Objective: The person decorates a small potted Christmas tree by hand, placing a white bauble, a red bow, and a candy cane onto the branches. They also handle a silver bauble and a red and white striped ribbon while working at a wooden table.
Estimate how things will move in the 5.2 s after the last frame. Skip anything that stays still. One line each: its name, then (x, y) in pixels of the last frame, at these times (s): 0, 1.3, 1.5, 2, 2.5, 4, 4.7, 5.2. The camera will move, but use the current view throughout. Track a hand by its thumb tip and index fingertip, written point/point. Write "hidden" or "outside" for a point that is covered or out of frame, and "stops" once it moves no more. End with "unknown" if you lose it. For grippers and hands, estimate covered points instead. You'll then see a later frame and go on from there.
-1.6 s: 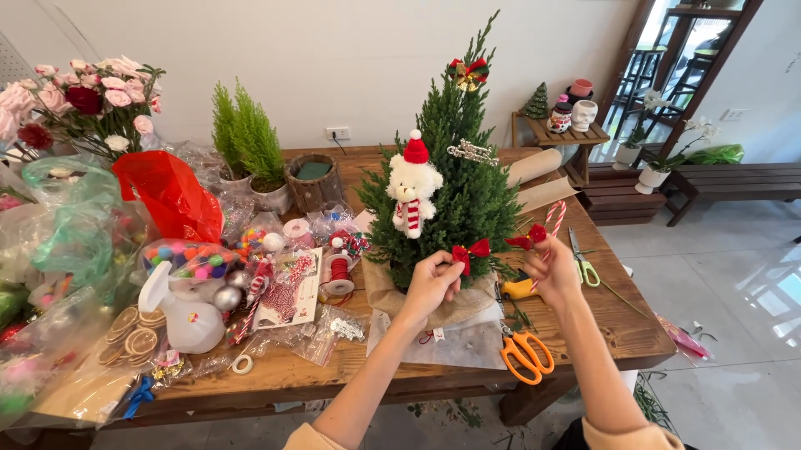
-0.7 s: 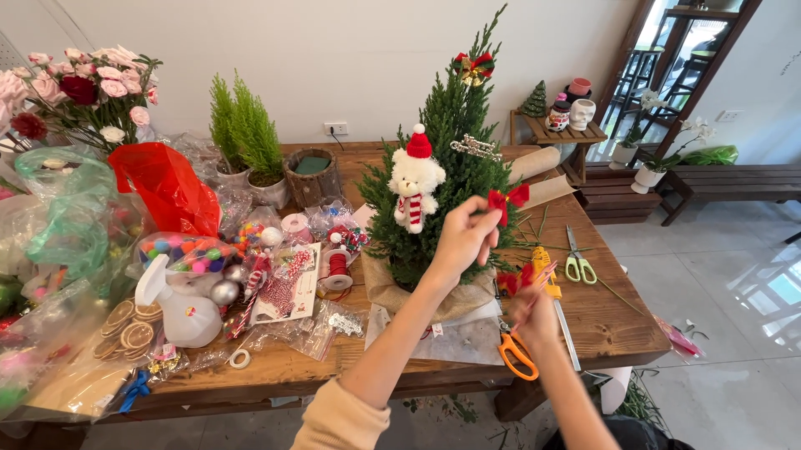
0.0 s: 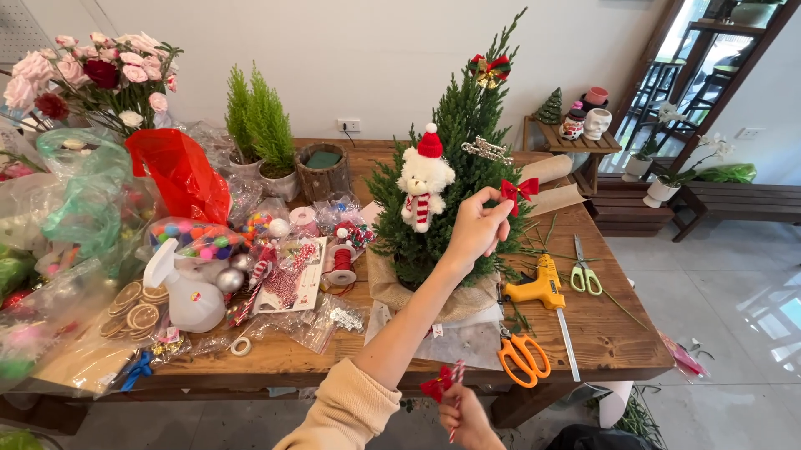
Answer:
small red bow: (519, 191) (529, 202) (531, 208) (259, 289) (279, 334) hidden hidden hidden
candy cane with red bow: (449, 387) hidden hidden (348, 349) (364, 304) (341, 299) stops
plain red and white candy cane: (248, 304) (248, 304) (248, 304) (248, 304) (248, 304) (248, 304) (256, 306) (287, 303)
left hand: (511, 204)/(510, 212) (514, 215)/(517, 216) (517, 223)/(520, 223) (252, 302)/(257, 299) (273, 338)/(277, 341) (339, 440)/(358, 418) (264, 321)/(262, 313) (260, 314)/(263, 314)

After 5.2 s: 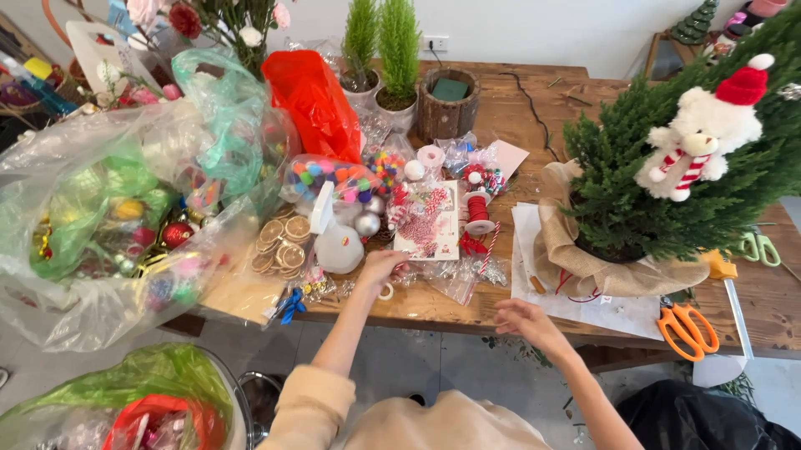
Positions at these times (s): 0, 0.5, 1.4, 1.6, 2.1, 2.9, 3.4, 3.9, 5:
plain red and white candy cane: (443, 250) (510, 255) outside outside outside outside (796, 258) outside outside
left hand: (409, 259)/(409, 258) (487, 310)/(493, 296) (479, 266)/(483, 268) (480, 268)/(484, 270) (483, 271)/(485, 274) (486, 269)/(487, 275) (487, 271)/(489, 278) (483, 266)/(487, 267) (603, 372)/(577, 380)
right hand: (497, 311)/(491, 306) (491, 297)/(489, 300) outside outside (779, 216)/(764, 220) outside (729, 254)/(724, 238) outside (746, 275)/(734, 263)

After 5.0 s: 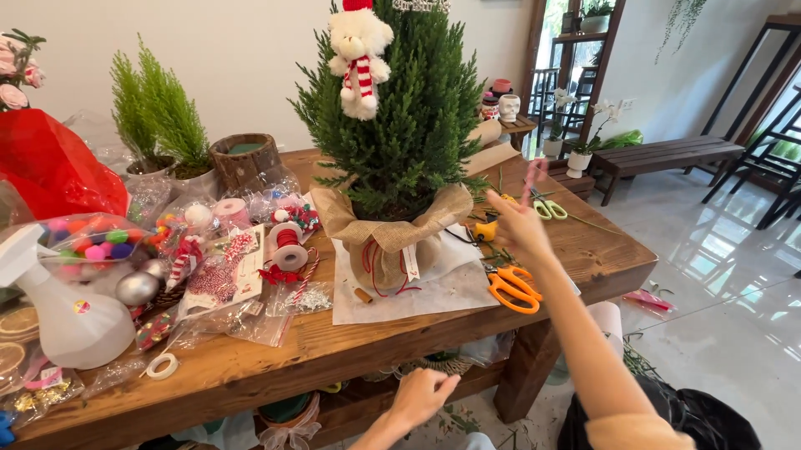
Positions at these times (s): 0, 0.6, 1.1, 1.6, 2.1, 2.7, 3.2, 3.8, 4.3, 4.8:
plain red and white candy cane: (531, 179) (616, 168) (684, 322) (586, 204) (553, 167) (590, 284) (520, 184) (525, 185) (504, 180) (549, 188)
left hand: (459, 377)/(433, 399) (463, 341)/(447, 365) (595, 171)/(572, 172) (517, 345)/(518, 360) (477, 341)/(479, 358) (565, 255)/(580, 266) (459, 343)/(460, 367) (460, 325)/(463, 345) (466, 323)/(468, 344) (481, 264)/(486, 279)
right hand: (490, 196)/(488, 198) (554, 178)/(553, 178) (638, 303)/(635, 310) (540, 218)/(535, 217) (509, 180)/(506, 181) (553, 298)/(556, 305) (486, 189)/(491, 191) (494, 187)/(484, 195) (468, 188)/(476, 201) (514, 197)/(507, 209)

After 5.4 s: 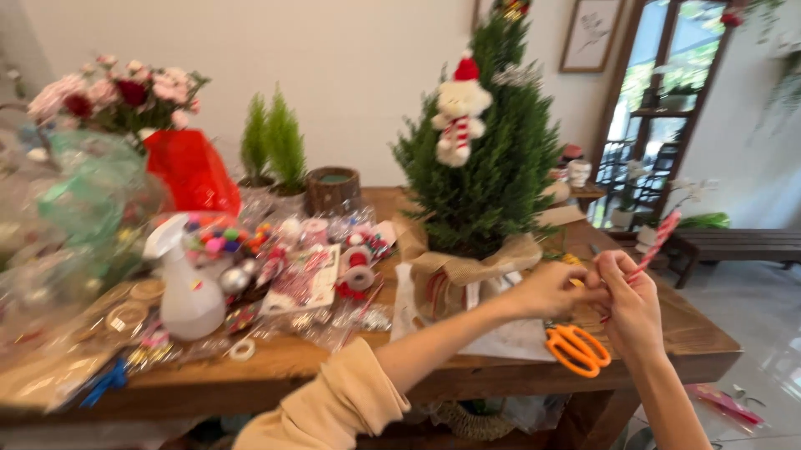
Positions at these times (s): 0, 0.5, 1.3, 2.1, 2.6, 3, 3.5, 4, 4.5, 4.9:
plain red and white candy cane: (653, 247) (413, 296) (383, 307) (394, 325) (380, 312) (367, 304) stops
white cotton fluff: hidden hidden hidden hidden hidden hidden hidden hidden (133, 148) (244, 269)
clear bag of colorful pom-poms: (213, 240) (213, 240) (213, 240) (213, 240) (213, 240) (213, 240) (213, 240) (209, 229) (192, 235) (212, 242)
left hand: (600, 291)/(591, 295) (269, 287)/(287, 280) (386, 304)/(386, 312) (233, 326)/(232, 310) (208, 344)/(211, 343) (133, 277)/(134, 274) (204, 261)/(162, 253) (171, 252)/(170, 253) (125, 155)/(115, 128) (248, 243)/(247, 243)
right hand: (606, 254)/(592, 263) (412, 313)/(394, 306) (374, 349)/(367, 348) (409, 341)/(406, 344) (396, 329)/(397, 334) (380, 319)/(382, 319) (376, 315)/(378, 322) stops

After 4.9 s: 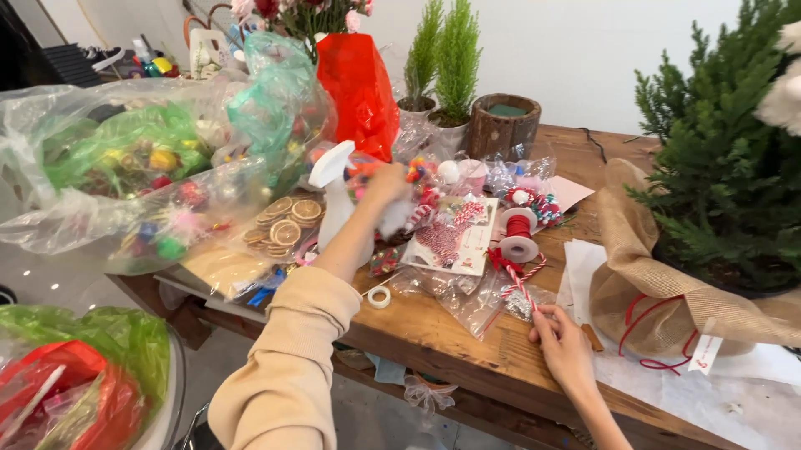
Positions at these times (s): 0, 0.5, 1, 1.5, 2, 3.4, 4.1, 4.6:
plain red and white candy cane: (524, 292) (525, 292) (534, 288) (545, 305) (553, 343) stops
white cotton fluff: (396, 212) (379, 190) (380, 181) (513, 173) (692, 317) (691, 271) (699, 253) (677, 246)
clear bag of colorful pom-poms: (370, 177) (328, 162) (317, 163) (350, 183) stops
left hand: (404, 185)/(403, 185) (382, 181)/(373, 181) (377, 162)/(378, 159) (528, 152)/(518, 151) (759, 319)/(742, 308) (651, 272)/(644, 281) (652, 263)/(665, 256) (647, 261)/(650, 256)
right hand: (535, 314)/(532, 316) (536, 313)/(531, 317) (543, 311)/(542, 303) (545, 334)/(544, 322) (730, 332)/(752, 300) (727, 293)/(708, 272) (715, 276)/(701, 246) (703, 240)/(715, 229)

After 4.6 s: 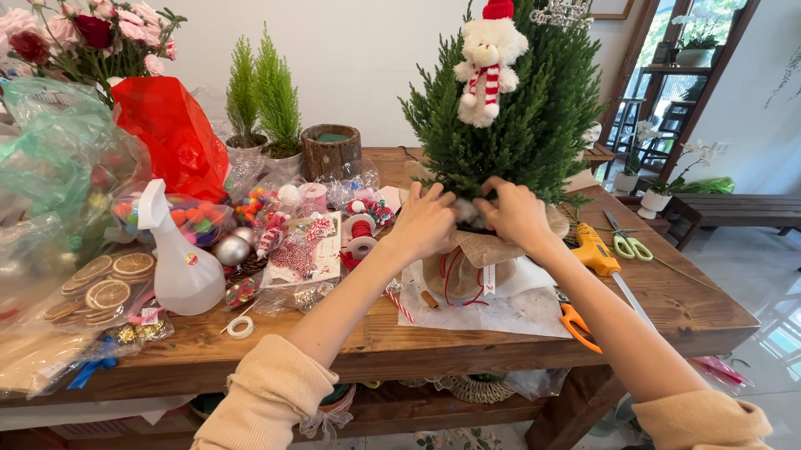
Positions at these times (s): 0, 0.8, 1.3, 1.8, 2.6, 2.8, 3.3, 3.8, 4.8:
left hand: (450, 226)/(451, 222) (447, 222)/(430, 202) (445, 217)/(454, 211) (439, 208)/(451, 209) (420, 204)/(426, 200) (447, 214)/(456, 204) (449, 216)/(448, 217) (453, 222)/(456, 218) (415, 196)/(423, 198)
right hand: (479, 202)/(484, 194) (497, 233)/(487, 226) (464, 225)/(464, 204) (465, 221)/(473, 218) (508, 227)/(496, 222) (472, 231)/(467, 222) (509, 217)/(502, 214) (504, 236)/(507, 233) (483, 225)/(490, 225)

